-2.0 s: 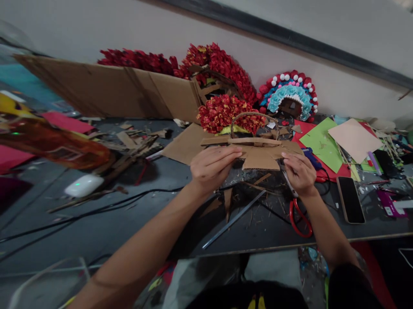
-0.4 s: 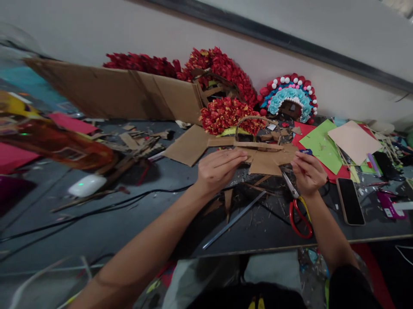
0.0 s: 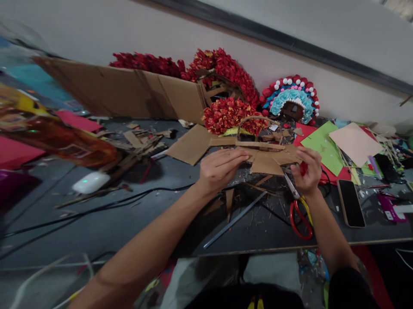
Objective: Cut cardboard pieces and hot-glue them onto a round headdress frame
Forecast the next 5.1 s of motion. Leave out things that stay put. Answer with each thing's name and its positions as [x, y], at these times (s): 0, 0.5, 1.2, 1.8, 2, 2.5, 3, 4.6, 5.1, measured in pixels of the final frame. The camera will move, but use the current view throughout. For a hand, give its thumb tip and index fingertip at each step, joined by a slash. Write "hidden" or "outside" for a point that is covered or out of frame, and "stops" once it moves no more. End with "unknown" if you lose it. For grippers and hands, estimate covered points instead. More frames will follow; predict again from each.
cardboard headdress frame with fan panels: [261, 153] [262, 152] [256, 159] [258, 167] [257, 169] stops
left hand: [241, 161]/[249, 159] [241, 162]/[250, 162] [238, 146]/[238, 141] [245, 158]/[246, 149] [247, 162]/[247, 159] [247, 163]/[251, 161] [250, 163]/[245, 162] [248, 168]/[245, 159] [243, 168]/[244, 160]
right hand: [290, 165]/[297, 153] [288, 169]/[281, 165] [327, 148]/[331, 141] [295, 159]/[294, 153] [279, 164]/[278, 148] [273, 158]/[268, 153] [273, 156]/[268, 150] stops

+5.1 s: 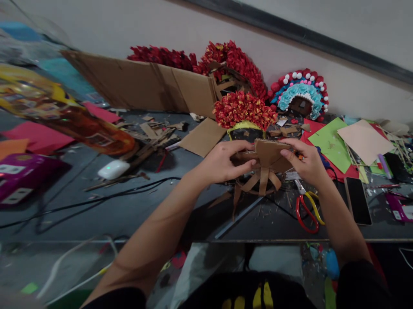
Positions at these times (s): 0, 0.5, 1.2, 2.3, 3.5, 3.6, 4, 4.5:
left hand: [253, 161]/[254, 153] [245, 162]/[242, 152] [266, 190]/[260, 183] [276, 191]/[268, 181] unknown
right hand: [281, 151]/[275, 145] [303, 163]/[297, 152] [273, 192]/[267, 191] [275, 186]/[272, 189] [295, 183]/[285, 178] [302, 181]/[294, 175] [307, 163]/[302, 156] [300, 161]/[295, 157]

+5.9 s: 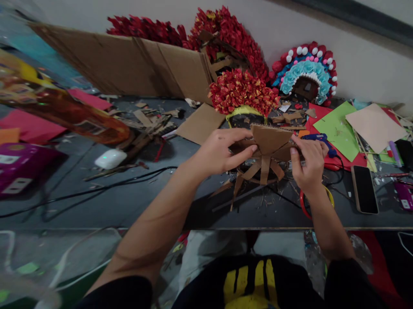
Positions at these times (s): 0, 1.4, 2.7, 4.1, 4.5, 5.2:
cardboard headdress frame with fan panels: [266, 153] [272, 139] [272, 134] [268, 153] [257, 136] [255, 128]
left hand: [254, 148]/[255, 142] [242, 154]/[261, 155] [252, 162]/[253, 166] [255, 136]/[251, 133] [245, 126]/[242, 122] [238, 123]/[234, 118]
right hand: [293, 149]/[288, 138] [300, 163]/[288, 160] [299, 172]/[286, 173] [319, 148]/[314, 138] [353, 140]/[349, 132] [328, 140]/[330, 141]

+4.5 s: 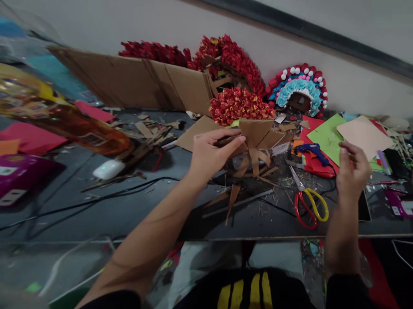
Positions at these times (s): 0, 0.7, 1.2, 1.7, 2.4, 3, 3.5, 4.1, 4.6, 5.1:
cardboard headdress frame with fan panels: [253, 147] [251, 140] [258, 145] [259, 143] [264, 151] stops
blue hot glue gun: [313, 151] [313, 151] [337, 136] [328, 149] [295, 158] [292, 161] stops
left hand: [242, 138]/[240, 134] [236, 135]/[231, 131] [240, 138]/[241, 133] [238, 133]/[235, 139] [249, 144]/[248, 142] stops
right hand: [341, 150]/[338, 143] [321, 149]/[323, 150] [326, 145]/[329, 144] [314, 154]/[321, 153] [294, 168]/[296, 159] [294, 167]/[295, 160] [295, 165]/[296, 162] stops

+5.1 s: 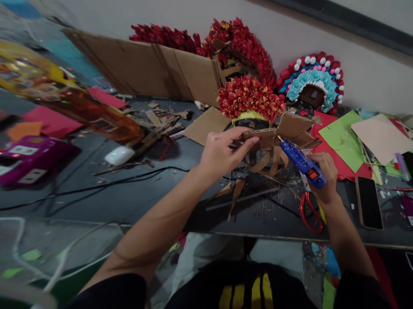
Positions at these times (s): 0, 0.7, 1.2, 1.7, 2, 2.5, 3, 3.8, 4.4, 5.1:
cardboard headdress frame with fan panels: [272, 144] [271, 143] [269, 131] [275, 131] [278, 139] [279, 140] [279, 140] [281, 143] [281, 150] [282, 150]
blue hot glue gun: [301, 161] [299, 162] [307, 154] [333, 148] [340, 147] stops
left hand: [256, 139]/[255, 136] [255, 138]/[253, 134] [246, 128]/[244, 126] [250, 138]/[253, 132] [257, 159]/[268, 155] [259, 166]/[270, 163] [261, 164]/[272, 160] [263, 163]/[274, 161] [260, 152]/[271, 146] [262, 140]/[264, 115]
right hand: [304, 166]/[305, 163] [304, 165]/[303, 163] [313, 160]/[311, 153] [334, 148]/[341, 143] [318, 163]/[323, 152] [317, 176]/[305, 175] [314, 174]/[303, 172] [320, 159]/[315, 156] [318, 160]/[311, 155] [316, 156]/[321, 150]

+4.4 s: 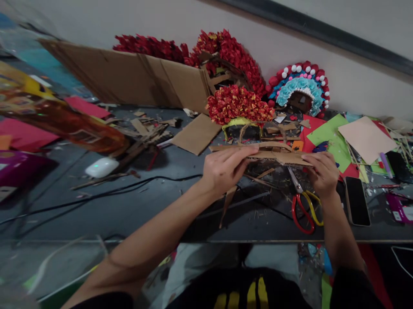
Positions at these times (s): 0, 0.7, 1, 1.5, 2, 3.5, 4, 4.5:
cardboard headdress frame with fan panels: [270, 154] [270, 155] [274, 146] [272, 147] [268, 144] [244, 127] [247, 129] [259, 134]
left hand: [249, 158]/[259, 152] [250, 147]/[251, 123] [265, 147]/[264, 111] [277, 163]/[262, 122] [274, 160]/[256, 121] [236, 130]/[188, 92] [239, 132]/[192, 93] [259, 146]/[220, 106]
right hand: [305, 163]/[299, 159] [303, 159]/[308, 154] [306, 157]/[314, 152] [300, 158]/[306, 154] [299, 159]/[298, 156] [288, 162]/[299, 142] [292, 159]/[297, 145] [299, 157]/[300, 151]

